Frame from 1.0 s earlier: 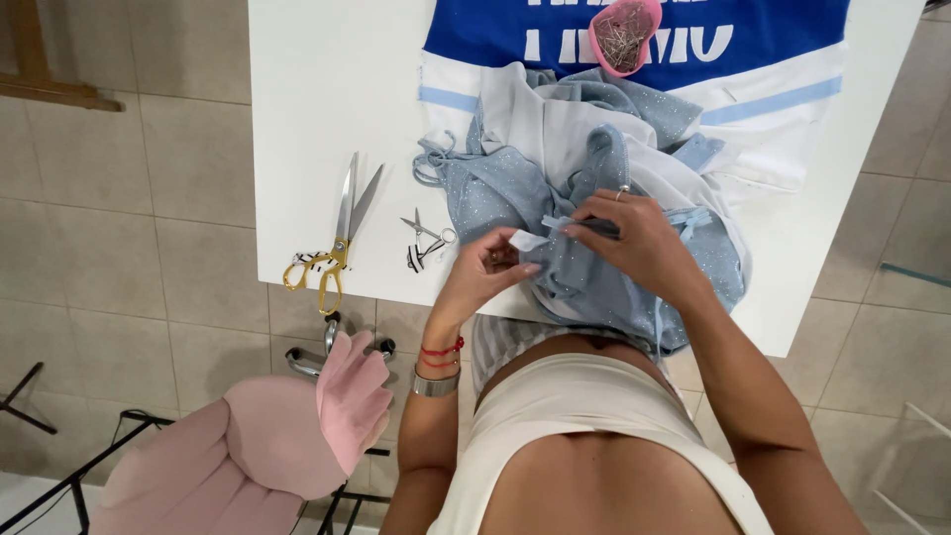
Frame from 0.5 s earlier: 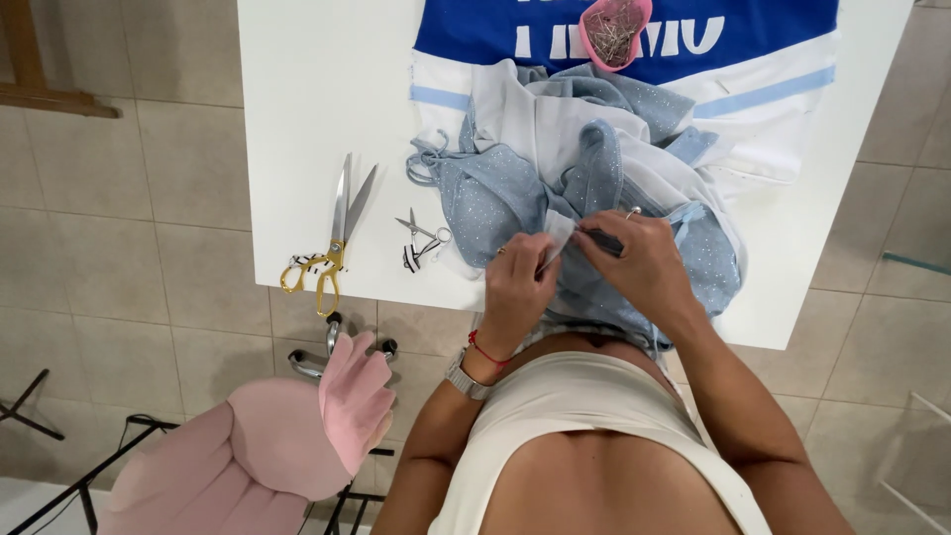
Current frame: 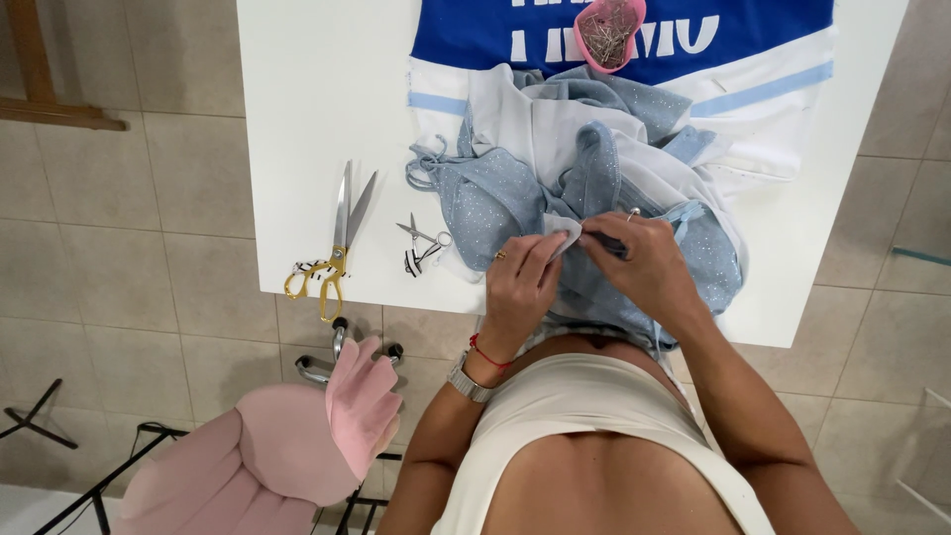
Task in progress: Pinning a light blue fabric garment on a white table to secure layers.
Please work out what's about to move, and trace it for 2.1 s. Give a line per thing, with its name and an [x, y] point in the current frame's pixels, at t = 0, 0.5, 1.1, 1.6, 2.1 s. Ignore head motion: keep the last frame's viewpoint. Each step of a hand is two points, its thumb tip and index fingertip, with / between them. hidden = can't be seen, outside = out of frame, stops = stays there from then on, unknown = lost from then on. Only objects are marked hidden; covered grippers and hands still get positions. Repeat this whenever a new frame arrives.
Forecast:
light blue sparkly garment: [580, 205] [578, 209] [578, 208] [588, 202] [598, 182]
small dark seam ripper: [606, 242] [617, 253] [617, 242] [716, 225] [743, 84]
left hand: [560, 245]/[564, 234] [533, 227]/[552, 198] [571, 242]/[561, 244] [531, 233]/[525, 243] [487, 201]/[484, 194]
right hand: [582, 238]/[573, 228] [584, 252]/[573, 248] [586, 246]/[584, 237] [675, 236]/[674, 228] [711, 88]/[730, 76]

